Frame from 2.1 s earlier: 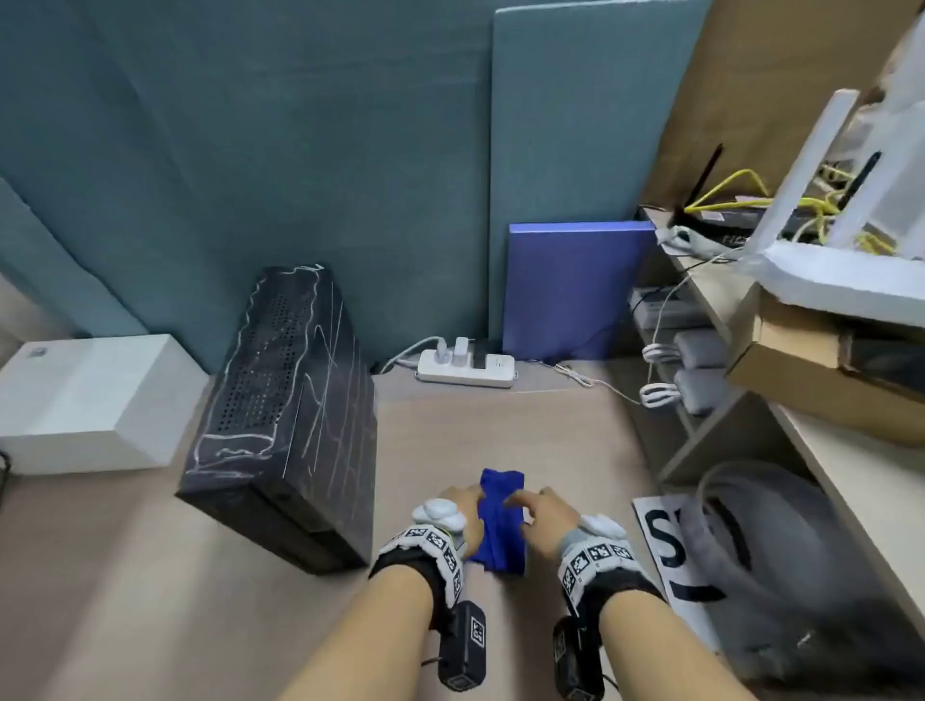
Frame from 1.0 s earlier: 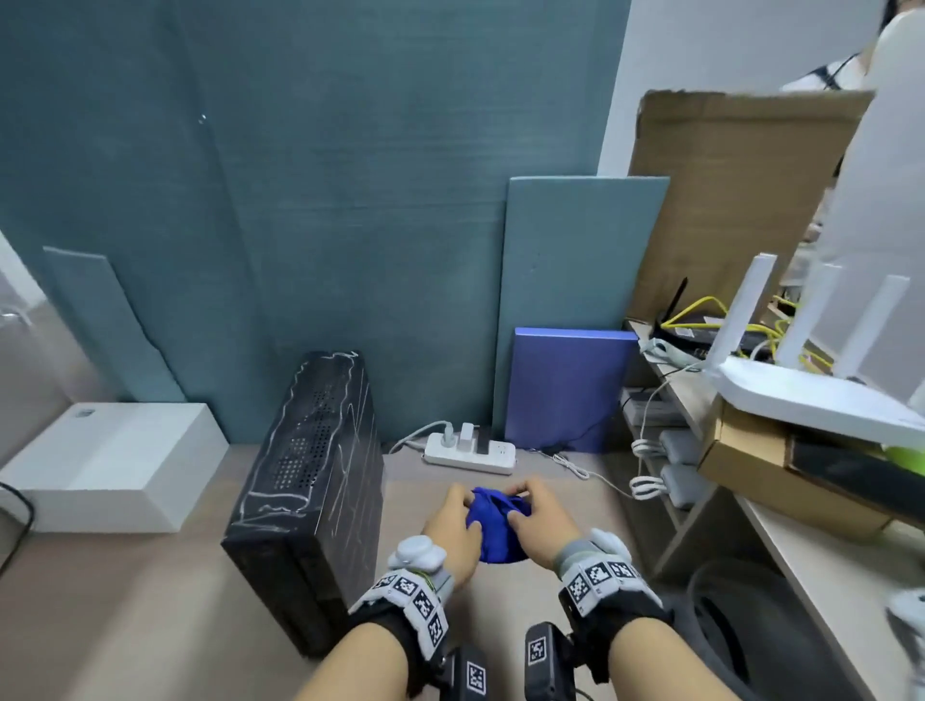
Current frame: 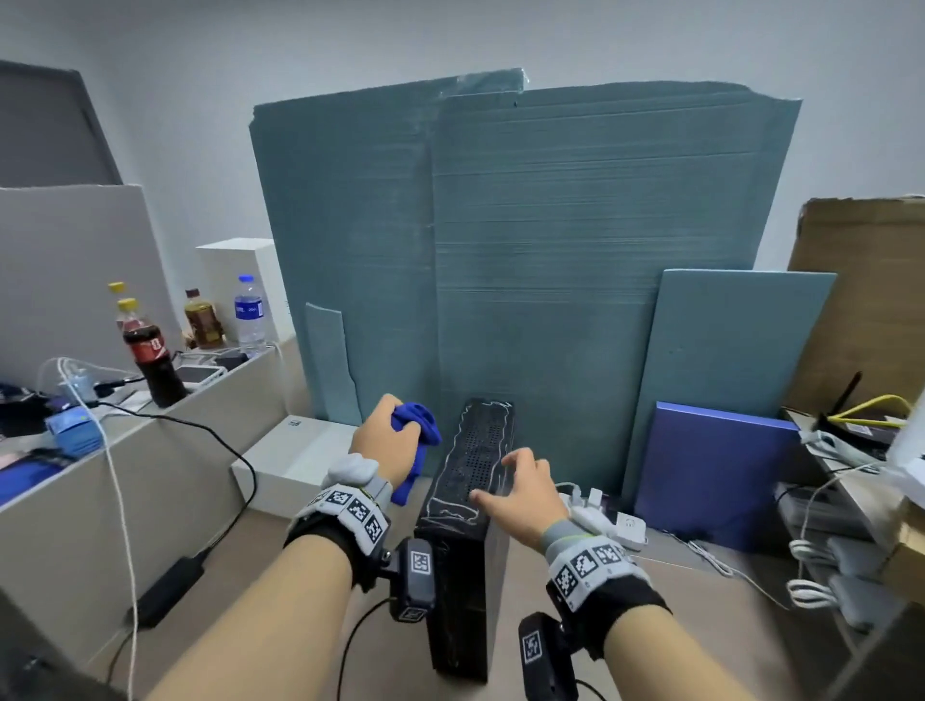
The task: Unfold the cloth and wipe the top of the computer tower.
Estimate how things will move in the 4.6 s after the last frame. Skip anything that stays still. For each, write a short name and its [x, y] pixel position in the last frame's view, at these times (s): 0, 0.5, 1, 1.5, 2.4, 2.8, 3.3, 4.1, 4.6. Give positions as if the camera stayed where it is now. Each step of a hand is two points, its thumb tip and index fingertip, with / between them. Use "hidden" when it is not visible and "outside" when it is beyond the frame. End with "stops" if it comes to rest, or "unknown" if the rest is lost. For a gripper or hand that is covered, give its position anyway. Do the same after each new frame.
blue cloth: [415, 438] [413, 450] [443, 444] [446, 435] [398, 451] [416, 449] [427, 442] [448, 444] [450, 451]
black computer tower: [467, 535] [450, 513] [458, 516] [483, 502] [482, 530] [484, 526] [481, 523] [488, 524] [489, 530]
left hand: [406, 427]/[407, 425] [418, 441]/[426, 410] [448, 437]/[462, 394] [452, 425]/[457, 405] [398, 418]/[396, 416] [427, 437]/[423, 443] [422, 437]/[433, 432] [432, 444]/[457, 437] [467, 475]/[493, 453]
right hand: [470, 494]/[501, 467] [405, 503]/[482, 454] [434, 512]/[478, 447] [500, 505]/[515, 440] [463, 484]/[501, 450] stops

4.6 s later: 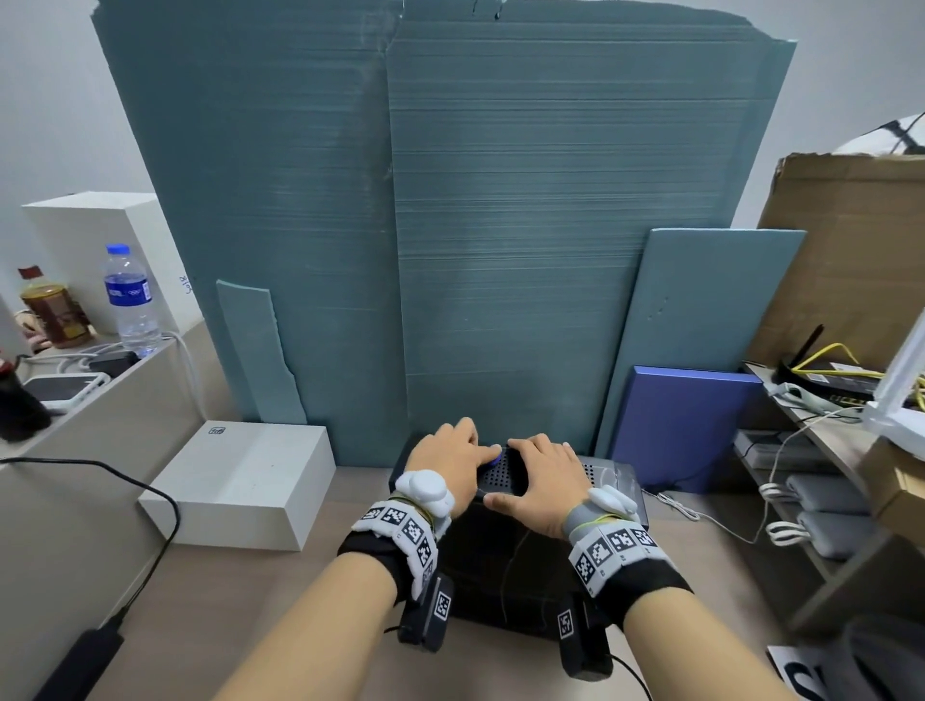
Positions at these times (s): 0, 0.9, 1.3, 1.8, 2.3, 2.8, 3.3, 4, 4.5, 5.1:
blue cloth: [452, 455] [462, 470] [445, 431] [514, 460] [504, 447] [524, 452] [539, 450] [539, 449] [556, 452] [431, 439]
left hand: [477, 481]/[502, 451] [457, 468]/[461, 465] [446, 434]/[444, 423] [513, 484]/[524, 473] [507, 465]/[514, 448] [517, 455]/[527, 442] [534, 463]/[546, 447] [532, 452]/[545, 441] [546, 457]/[561, 445] [422, 436]/[430, 429]
right hand: [485, 495]/[508, 442] [501, 495]/[524, 442] [502, 495]/[523, 439] [512, 499]/[528, 442] [518, 498]/[541, 445] [529, 501]/[552, 451] [543, 503]/[562, 453] [554, 498]/[564, 452] [593, 478]/[567, 454] [594, 478]/[565, 453]

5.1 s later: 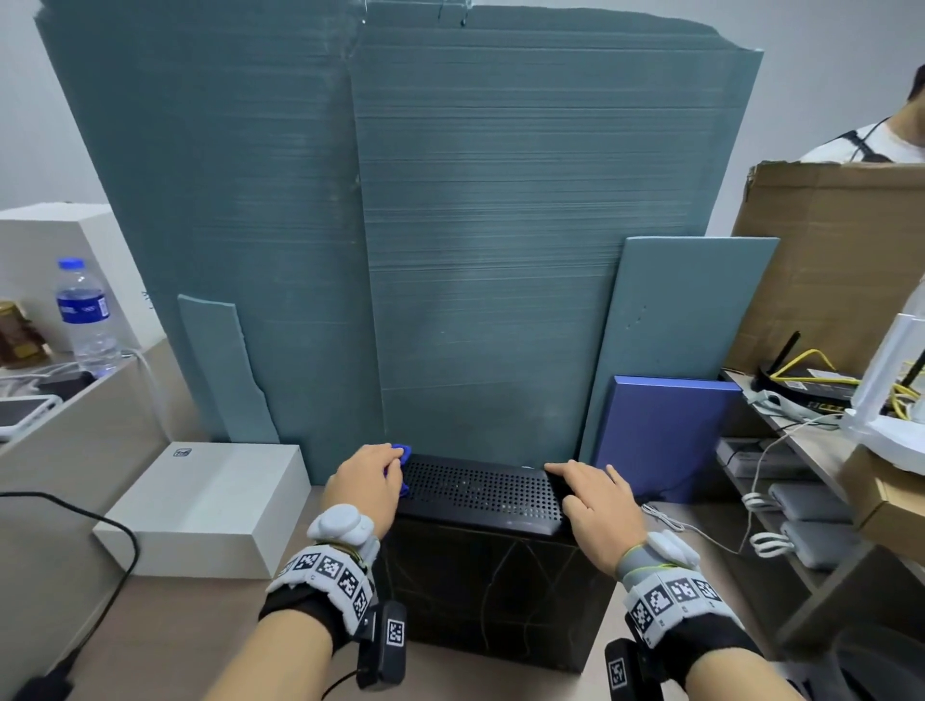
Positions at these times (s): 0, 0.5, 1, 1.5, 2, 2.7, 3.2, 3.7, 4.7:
blue cloth: [403, 460] [444, 456] [511, 482] [557, 487] [582, 482] [595, 511] [611, 506] [595, 514] [442, 462]
left hand: [393, 457]/[402, 449] [441, 470]/[446, 471] [518, 495]/[517, 468] [564, 492]/[561, 465] [579, 491]/[587, 476] [578, 508]/[604, 509] [592, 508]/[618, 506] [581, 514]/[603, 515] [431, 466]/[438, 456]
right hand: [573, 497]/[544, 470] [582, 492]/[552, 466] [620, 499]/[600, 480] [619, 494]/[600, 479] [617, 494]/[597, 479] [622, 497]/[600, 476] [618, 509]/[609, 471] [620, 507]/[604, 471] [618, 499]/[598, 472]

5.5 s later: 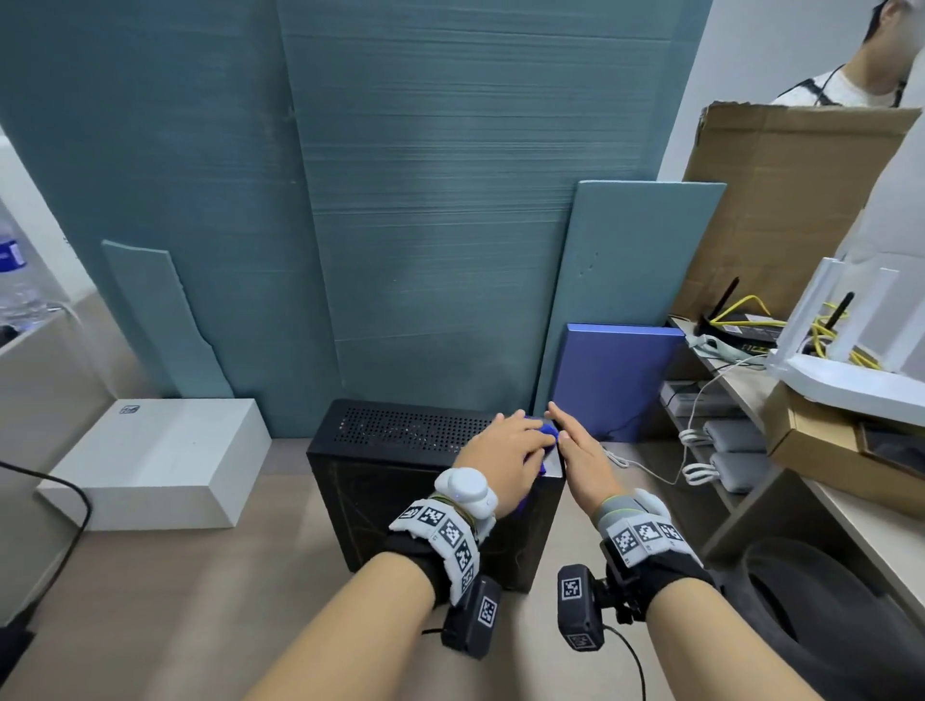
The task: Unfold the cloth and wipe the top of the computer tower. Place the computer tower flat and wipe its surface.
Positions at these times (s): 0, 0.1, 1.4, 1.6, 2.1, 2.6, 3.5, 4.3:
blue cloth: [548, 432] [533, 441] [482, 421] [441, 445] [341, 503] [365, 450] [375, 511] [367, 540]
black computer tower: [431, 489] [432, 488] [443, 490] [457, 497] [449, 488] [447, 463] [462, 555] [456, 583]
left hand: [539, 446]/[553, 434] [520, 448]/[537, 438] [470, 431]/[482, 417] [321, 446]/[352, 422] [347, 455]/[338, 450] [365, 404]/[349, 436] [381, 469]/[356, 498] [378, 502]/[355, 522]
right hand: [560, 436]/[551, 409] [561, 434]/[549, 409] [534, 458]/[555, 421] [525, 496]/[547, 428] [519, 464]/[545, 415] [511, 419]/[540, 393] [516, 460]/[527, 459] [505, 506]/[522, 518]

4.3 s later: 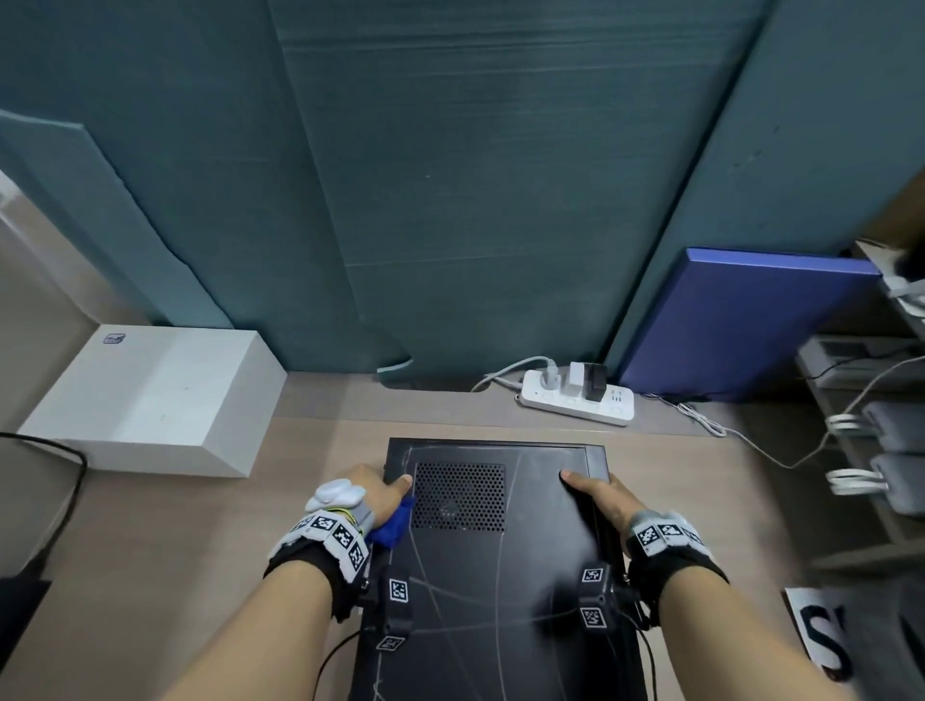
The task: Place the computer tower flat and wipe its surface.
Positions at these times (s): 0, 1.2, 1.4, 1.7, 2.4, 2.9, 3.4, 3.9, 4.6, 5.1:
blue cloth: [393, 522] [418, 479] [417, 454] [420, 452] [487, 461] [525, 468] [524, 456] [562, 457] [506, 472] [529, 517]
left hand: [407, 477]/[379, 498] [419, 538]/[418, 501] [421, 486]/[414, 451] [413, 491]/[416, 447] [469, 498]/[481, 451] [501, 499]/[520, 455] [506, 486]/[524, 443] [555, 482]/[579, 446] [489, 498]/[506, 450] [531, 551]/[550, 499]
right hand: [563, 479]/[580, 484] [499, 534]/[543, 454] [498, 535]/[545, 452] [502, 534]/[544, 447] [514, 538]/[575, 454] [545, 537]/[610, 462] [548, 536]/[614, 465] [552, 540]/[614, 464] [553, 539]/[604, 472] [585, 576]/[609, 488]

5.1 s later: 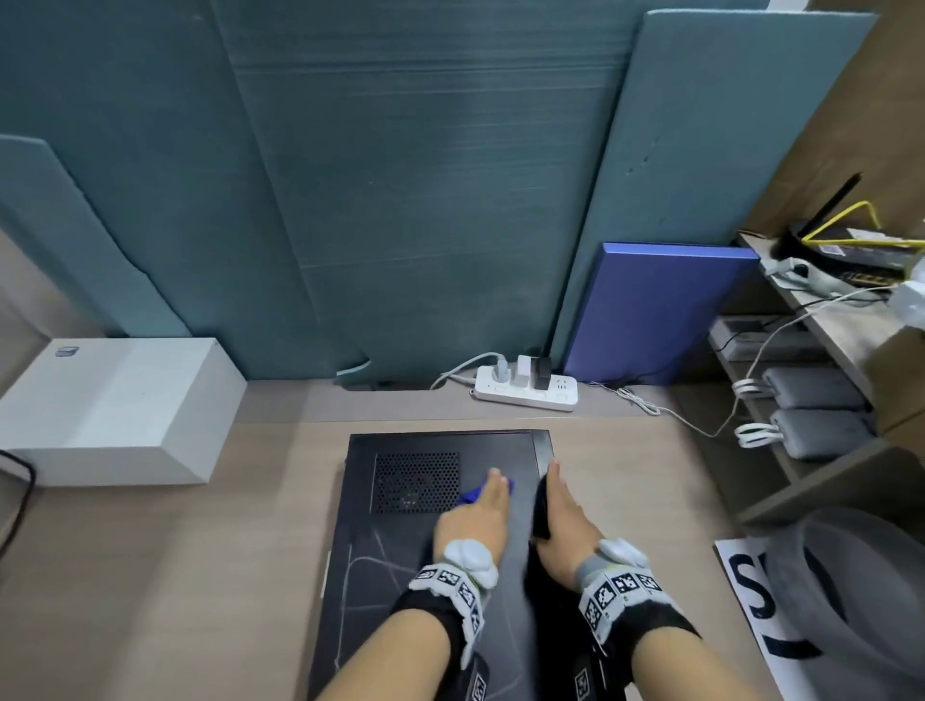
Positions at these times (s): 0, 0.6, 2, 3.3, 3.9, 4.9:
blue cloth: [480, 491] [488, 447] [364, 509] [413, 526] [373, 530] [425, 479]
left hand: [483, 522]/[499, 474] [491, 471]/[504, 432] [358, 522]/[362, 472] [396, 541]/[399, 525] [386, 576]/[368, 545] [404, 509]/[429, 464]
right hand: [533, 540]/[550, 458] [564, 522]/[574, 453] [474, 538]/[458, 478] [484, 546]/[460, 487] [469, 548]/[454, 480] [454, 540]/[460, 460]

